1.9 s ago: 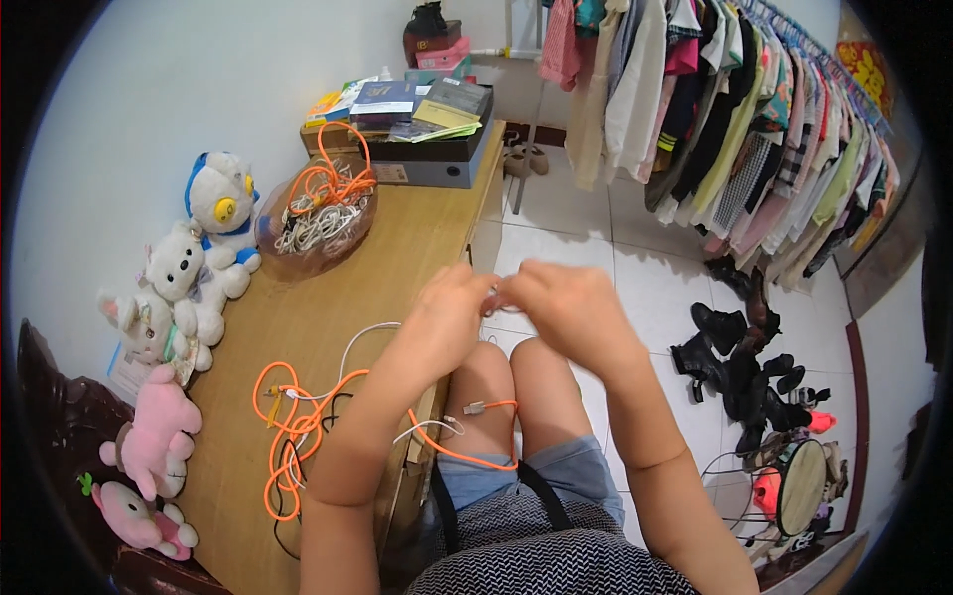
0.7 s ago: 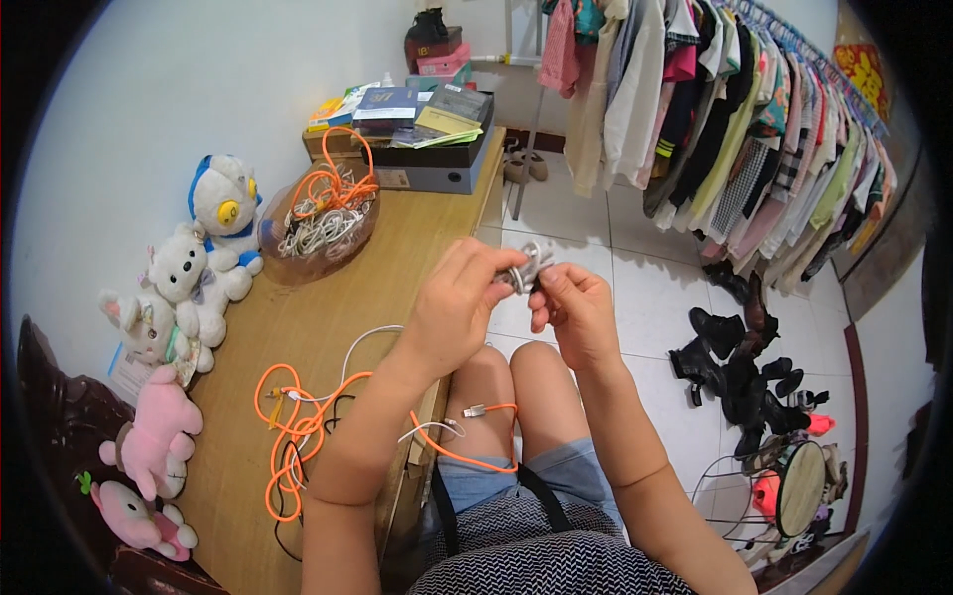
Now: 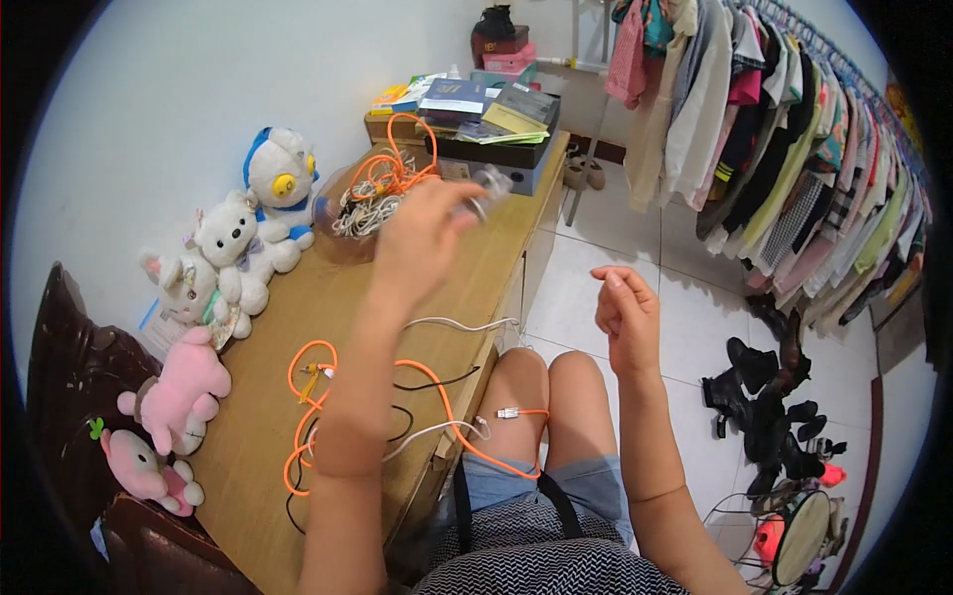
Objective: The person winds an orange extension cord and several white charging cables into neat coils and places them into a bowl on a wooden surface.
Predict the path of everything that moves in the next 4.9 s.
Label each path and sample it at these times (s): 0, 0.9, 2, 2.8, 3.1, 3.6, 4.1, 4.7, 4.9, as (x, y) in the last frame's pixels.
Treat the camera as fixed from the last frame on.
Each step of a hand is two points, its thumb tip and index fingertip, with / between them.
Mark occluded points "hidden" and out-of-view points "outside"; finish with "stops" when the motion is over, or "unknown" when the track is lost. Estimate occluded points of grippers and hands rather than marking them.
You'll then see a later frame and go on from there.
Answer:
grey-white charging cable: (484, 193) (393, 174) hidden hidden hidden hidden hidden hidden hidden
white charging cable: (454, 324) (454, 324) (454, 324) (575, 247) (505, 247) (565, 232) (508, 258) (498, 247) (519, 249)
coiled orange cable: (393, 168) (419, 157) (409, 167) stops
left hand: (466, 217)/(475, 193) (404, 189)/(410, 188) (398, 186)/(405, 177) (414, 263)/(416, 278) (463, 212)/(474, 231) (555, 219)/(581, 242) (463, 190)/(477, 211) (479, 182)/(503, 198) (512, 207)/(528, 234)
right hand: (612, 277)/(595, 275) (437, 163)/(442, 148) (543, 294)/(533, 283) (675, 226)/(661, 231) (574, 280)/(585, 257) (565, 247)/(545, 270) (550, 274)/(551, 268) (534, 293)/(517, 317) (564, 265)/(545, 299)

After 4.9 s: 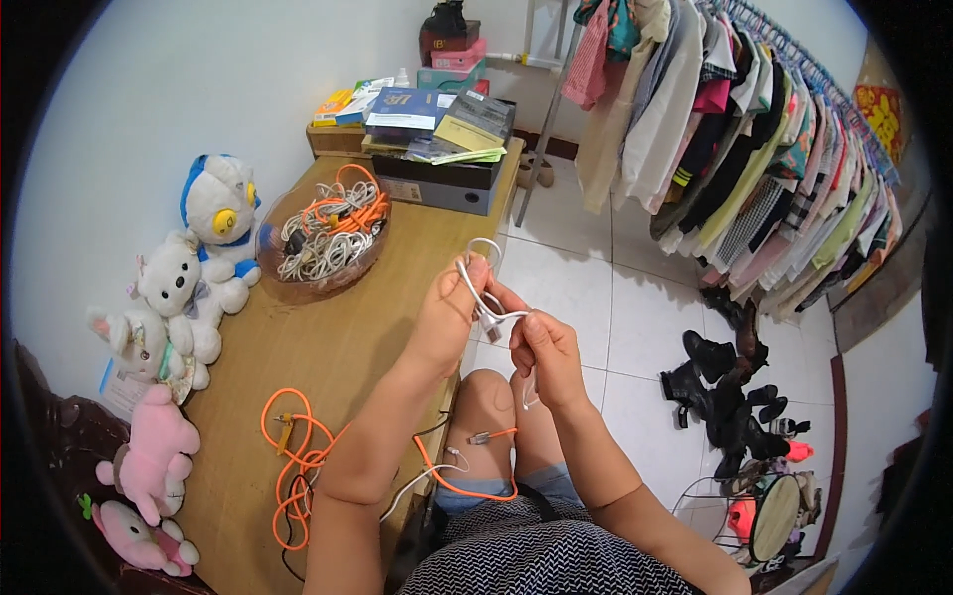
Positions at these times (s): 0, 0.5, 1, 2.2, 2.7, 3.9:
white charging cable: (488, 302) (506, 298) (526, 320) (507, 317) (516, 300) (518, 279)
left hand: (479, 257)/(496, 282) (506, 279)/(520, 283) (519, 324)/(521, 328) (493, 287)/(482, 302) (495, 283)/(508, 291) (498, 273)/(510, 254)
right hand: (534, 313)/(514, 344) (510, 331)/(508, 362) (536, 317)/(542, 311) (546, 332)/(550, 323) (507, 335)/(500, 324) (526, 322)/(531, 294)

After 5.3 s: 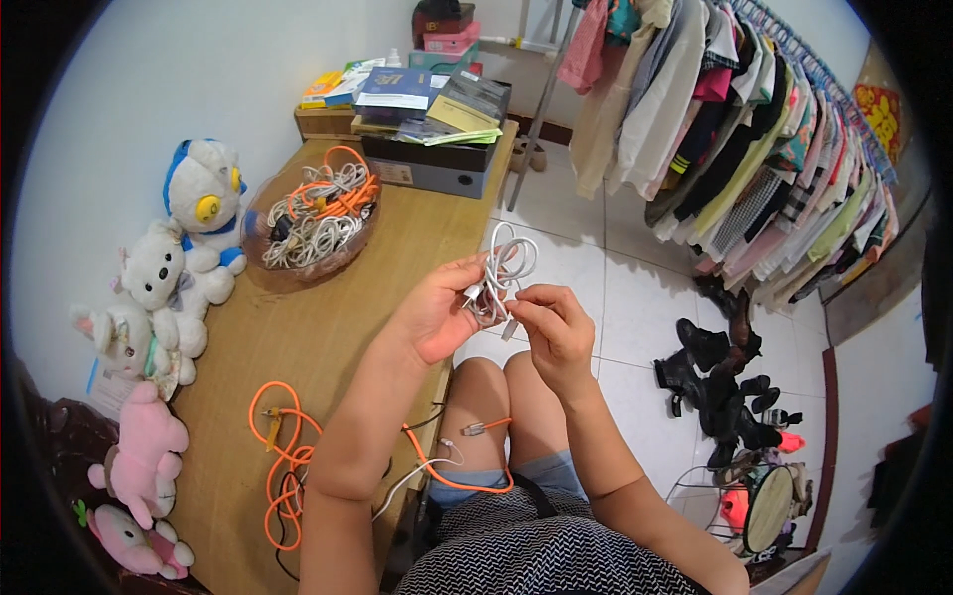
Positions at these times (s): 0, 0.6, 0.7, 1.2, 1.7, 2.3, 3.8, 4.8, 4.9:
white charging cable: (503, 274) (510, 289) (519, 295) (506, 289) (517, 290) (289, 142) hidden hidden hidden
black charging cable: (287, 494) (287, 494) (287, 494) (287, 494) (287, 494) hidden (451, 409) (511, 304) (517, 286)
long loose orange cable: (287, 448) (287, 448) (287, 448) (287, 448) (287, 448) (287, 448) (269, 409) (253, 412) (253, 412)
left hand: (477, 262)/(503, 252) (492, 265)/(520, 262) (501, 270)/(526, 265) (493, 268)/(510, 261) (509, 283)/(516, 266) (282, 149)/(275, 136) (226, 344)/(224, 337) (517, 276)/(538, 266) (511, 279)/(541, 282)
right hand: (519, 313)/(513, 298) (532, 301)/(526, 297) (527, 298)/(522, 296) (521, 305)/(520, 295) (528, 304)/(535, 286) (512, 320)/(501, 317) (630, 276)/(631, 277) (521, 297)/(512, 310) (494, 303)/(482, 316)

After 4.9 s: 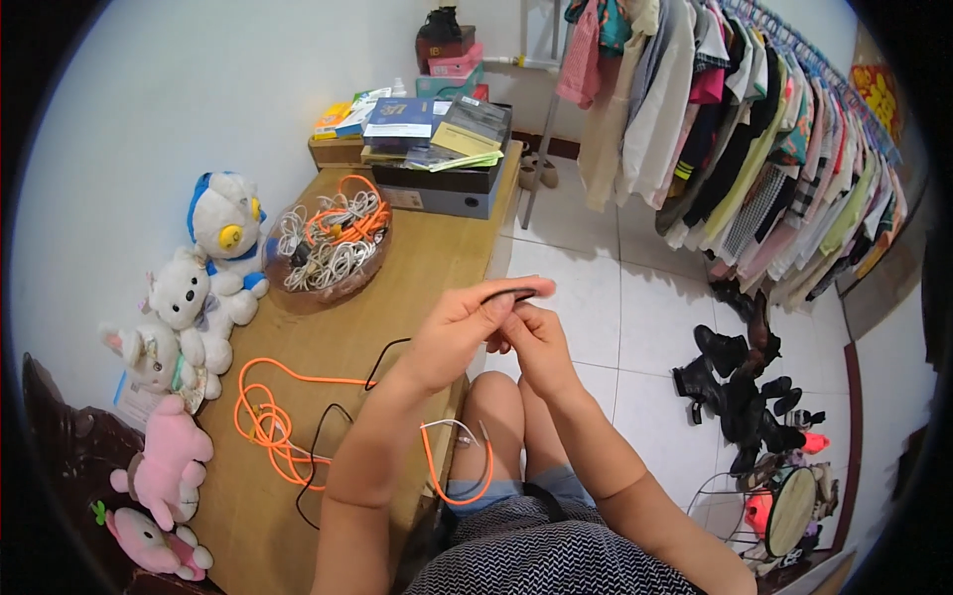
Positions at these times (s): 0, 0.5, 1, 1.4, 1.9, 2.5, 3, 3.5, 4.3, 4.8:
black charging cable: (503, 297) (402, 379) (328, 337) (346, 230) (377, 252) (427, 314) (491, 307) (462, 278) (507, 272) (464, 304)
left hand: (507, 293)/(537, 295) (351, 251)/(372, 219) (231, 294)/(306, 334) (127, 359)/(170, 363) (157, 322)/(215, 322) (347, 233)/(391, 239) (492, 281)/(510, 306) (444, 242)/(467, 270) (517, 273)/(538, 265) (455, 263)/(473, 275)
right hand: (497, 317)/(487, 329) (431, 410)/(422, 385) (368, 393)/(351, 377) (442, 113)/(407, 87) (587, 142)/(557, 177) (483, 343)/(482, 333) (505, 271)/(507, 264) (481, 320)/(468, 323) (521, 302)/(502, 301) (516, 324)/(526, 317)

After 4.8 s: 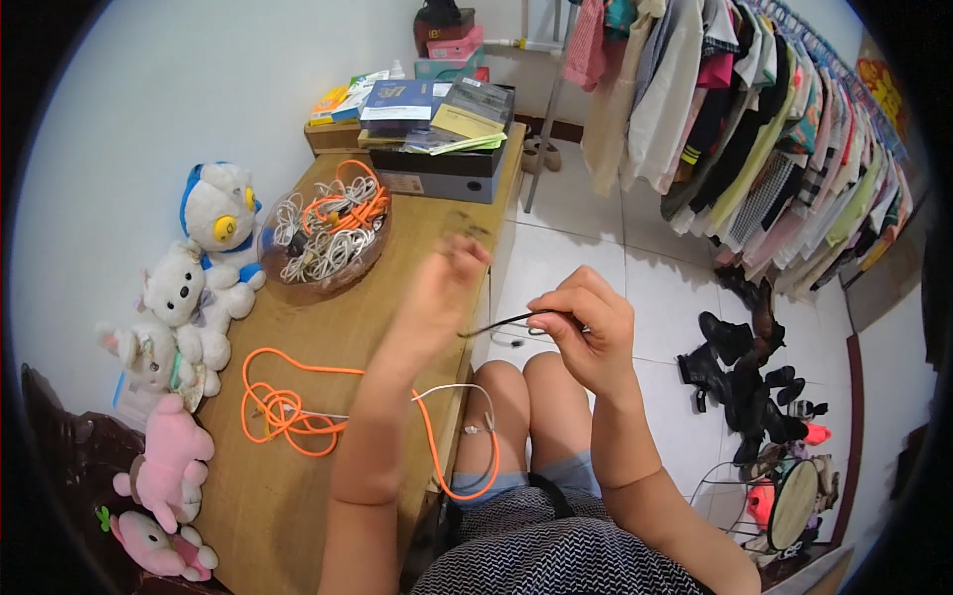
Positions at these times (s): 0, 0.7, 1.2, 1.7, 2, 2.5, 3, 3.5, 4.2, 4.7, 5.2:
black charging cable: (476, 297) (480, 254) (454, 258) (512, 252) (480, 263) (538, 316) (534, 300) (520, 314) (530, 280) (561, 296) (560, 297)
left hand: (465, 250)/(483, 263) (474, 239)/(513, 256) (481, 246)/(445, 231) (512, 265)/(513, 253) (463, 233)/(489, 243) (530, 311)/(542, 311) (518, 287)/(516, 306) (494, 276)/(494, 312) (520, 281)/(518, 261) (525, 295)/(556, 264) (529, 299)/(558, 277)
right hand: (529, 316)/(540, 308) (514, 325)/(500, 348) (531, 332)/(538, 324) (559, 302)/(546, 299) (506, 347)/(494, 339) (539, 310)/(544, 303) (531, 298)/(516, 309) (509, 328)/(506, 323) (523, 332)/(521, 314) (543, 304)/(537, 318) (559, 298)/(554, 319)

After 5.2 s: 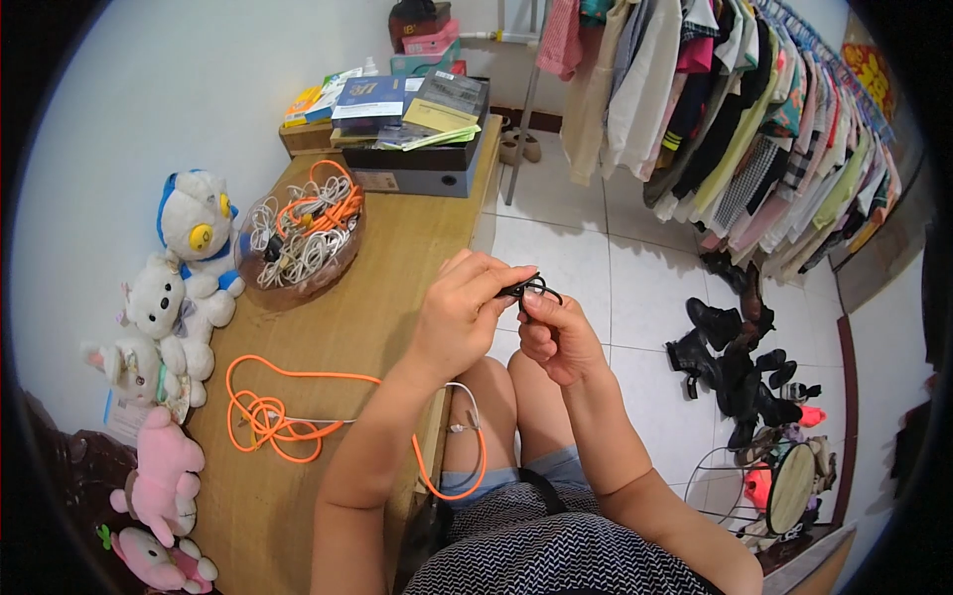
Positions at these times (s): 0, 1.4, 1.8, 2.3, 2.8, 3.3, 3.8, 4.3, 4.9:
black charging cable: (530, 292) (533, 289) (438, 226) (270, 243) (264, 247) stops
short white charging cable: (450, 384) (450, 384) (450, 384) (450, 384) (451, 331) (476, 333) (463, 272) (397, 367) (408, 307)
left hand: (499, 295)/(528, 270) (508, 301)/(520, 284) (412, 242)/(427, 218) (279, 263)/(265, 247) (358, 395)/(360, 387) (426, 357)/(428, 340) (398, 308)/(421, 319) (319, 273)/(334, 278) (377, 284)/(412, 292)
right hand: (531, 293)/(528, 314) (555, 306)/(553, 274) (574, 292)/(556, 285) (461, 369)/(466, 356) (599, 259)/(576, 273) (561, 263)/(536, 273) (582, 253)/(560, 263) (453, 381)/(460, 377) (456, 343)/(455, 341)

